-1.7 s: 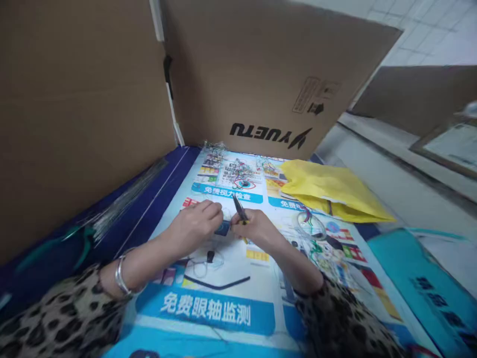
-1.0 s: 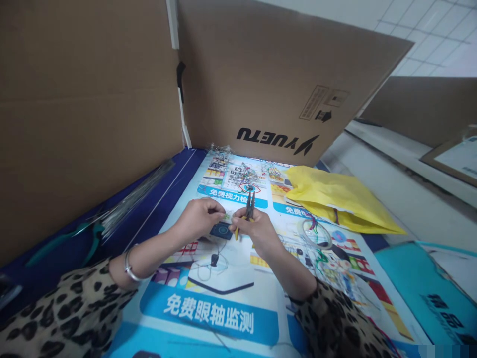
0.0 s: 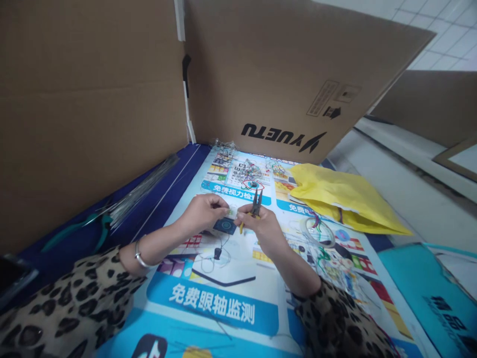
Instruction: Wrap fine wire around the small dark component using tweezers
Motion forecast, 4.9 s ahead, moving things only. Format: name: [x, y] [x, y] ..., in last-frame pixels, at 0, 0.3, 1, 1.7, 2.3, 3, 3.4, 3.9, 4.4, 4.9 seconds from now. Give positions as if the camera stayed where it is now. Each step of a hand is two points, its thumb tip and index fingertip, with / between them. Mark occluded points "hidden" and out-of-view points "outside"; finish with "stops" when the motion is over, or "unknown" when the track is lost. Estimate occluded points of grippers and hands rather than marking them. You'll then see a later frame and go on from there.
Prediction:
yellow-handled needle-nose pliers: [255, 208] [244, 234] outside [226, 269] [257, 215] [251, 220] [251, 219] [249, 221] [253, 215] [257, 213]
small fine-wire craft piece: [232, 213] [222, 204] [223, 207] [223, 204] [238, 212] [239, 225] [238, 225] [238, 223] [235, 215] [236, 217]
left hand: [229, 210]/[227, 211] [216, 205]/[219, 206] [219, 210]/[220, 212] [219, 203]/[220, 206] [226, 210]/[238, 213] [231, 227]/[231, 226] [226, 225]/[226, 227] [225, 221]/[227, 222] [224, 215]/[227, 218] [232, 216]/[231, 219]
right hand: [240, 213]/[242, 211] [231, 248]/[233, 246] [195, 353]/[206, 355] [231, 295]/[227, 295] [249, 232]/[250, 232] [246, 235]/[245, 236] [245, 234]/[244, 234] [244, 234]/[243, 235] [242, 227]/[242, 226] [241, 220]/[244, 220]

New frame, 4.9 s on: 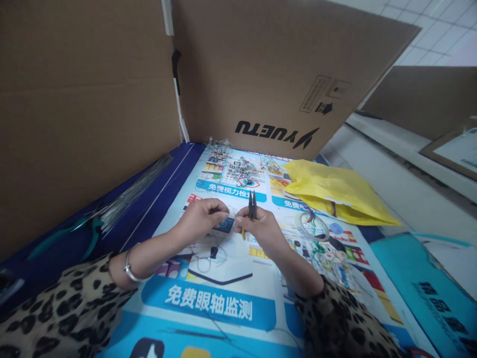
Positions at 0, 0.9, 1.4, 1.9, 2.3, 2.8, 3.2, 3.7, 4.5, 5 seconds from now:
yellow-handled needle-nose pliers: [252, 211] [254, 211] [204, 300] [199, 319] [194, 341] [194, 337] [241, 234] [251, 220] [250, 222] [247, 224]
small fine-wire craft piece: [231, 216] [233, 216] [217, 205] [215, 205] [216, 204] [218, 203] [226, 210] [235, 231] [227, 212] [234, 221]
left hand: [227, 215]/[226, 218] [233, 217]/[228, 219] [213, 206]/[212, 208] [211, 206]/[211, 207] [211, 202]/[210, 206] [213, 201]/[213, 205] [223, 208]/[221, 213] [228, 230]/[232, 235] [212, 212]/[213, 218] [220, 221]/[221, 224]
right hand: [236, 218]/[239, 218] [238, 216]/[240, 216] [212, 314]/[220, 299] unknown

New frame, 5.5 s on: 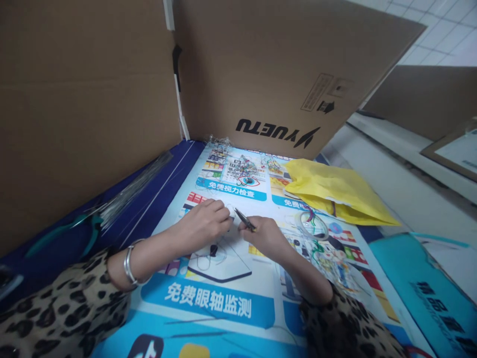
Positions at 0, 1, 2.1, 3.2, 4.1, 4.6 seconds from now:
yellow-handled needle-nose pliers: [247, 222] [253, 214] [251, 217] [260, 211] [239, 254] [262, 254]
small fine-wire craft piece: [235, 222] [233, 220] [233, 223] hidden hidden [218, 220]
left hand: [228, 225]/[225, 225] [224, 216]/[228, 219] [232, 224]/[228, 225] [237, 249]/[235, 251] [207, 201]/[205, 205] [213, 220]/[220, 220]
right hand: [245, 231]/[241, 234] [238, 225]/[239, 223] [238, 226]/[238, 226] [260, 218]/[261, 223] [250, 260]/[246, 261] [261, 273]/[264, 276]

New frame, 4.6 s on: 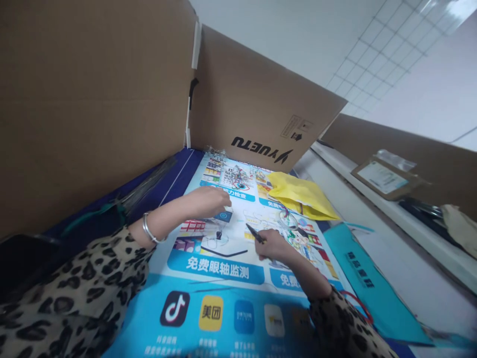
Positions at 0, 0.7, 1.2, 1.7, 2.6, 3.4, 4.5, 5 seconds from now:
yellow-handled needle-nose pliers: [256, 235] [248, 240] [246, 239] [247, 236] [254, 234] [262, 229] [251, 260] [273, 277]
small fine-wire craft piece: [228, 209] [237, 243] [237, 242] [235, 241] [237, 238] [231, 221] [204, 199] hidden
left hand: [225, 208]/[228, 210] [230, 241]/[230, 239] [233, 245]/[231, 242] [226, 241]/[227, 241] [239, 236]/[234, 235] [231, 222]/[225, 221] [206, 201]/[203, 196] [216, 255]/[217, 252]
right hand: [256, 248]/[258, 250] [241, 256]/[239, 251] [243, 253]/[241, 253] [243, 248]/[240, 247] [240, 240]/[241, 237] [250, 232]/[248, 231] [257, 271]/[258, 273] [284, 278]/[280, 279]

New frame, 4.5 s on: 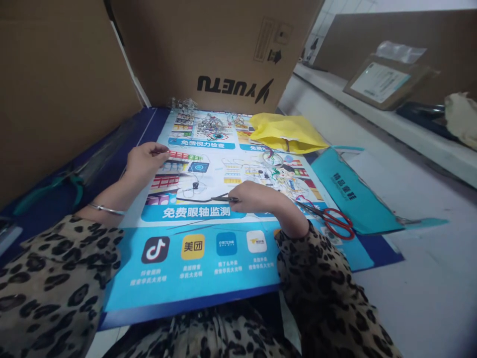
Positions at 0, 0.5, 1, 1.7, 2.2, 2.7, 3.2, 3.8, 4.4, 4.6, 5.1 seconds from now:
yellow-handled needle-nose pliers: [228, 199] [257, 211] [259, 193] [220, 183] [219, 170] [219, 174] [221, 169] [220, 169] [228, 167] stops
small fine-wire craft piece: [171, 154] hidden hidden [200, 188] [209, 175] [209, 177] [206, 176] [206, 176] [208, 176] [213, 179] [213, 180]
left hand: [171, 155]/[169, 152] [186, 200]/[189, 199] [189, 214]/[192, 218] [182, 196]/[189, 198] [204, 178]/[205, 179] [198, 182]/[197, 183] [197, 172]/[202, 174] [204, 174]/[203, 175] [203, 177]/[204, 177] [220, 214]/[221, 215] [231, 228]/[230, 230]
right hand: [235, 207]/[237, 209] [266, 209]/[263, 211] [261, 196]/[261, 196] [214, 194]/[211, 193] [216, 184]/[214, 186] [220, 185]/[217, 185] [211, 180]/[213, 178] [209, 178]/[211, 177] [215, 174]/[219, 172] stops

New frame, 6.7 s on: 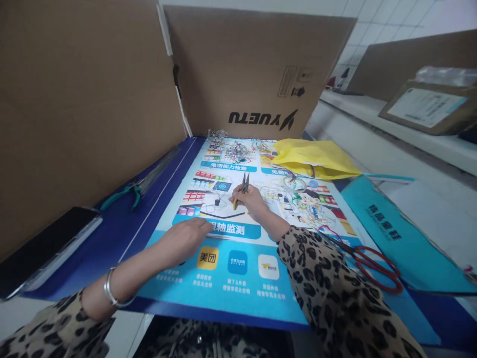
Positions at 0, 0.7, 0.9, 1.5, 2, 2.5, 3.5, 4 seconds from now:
left hand: [202, 234]/[207, 236] [210, 240]/[213, 244] [215, 247]/[214, 245] [216, 239]/[213, 240] [214, 235]/[211, 238] [215, 233]/[214, 238] stops

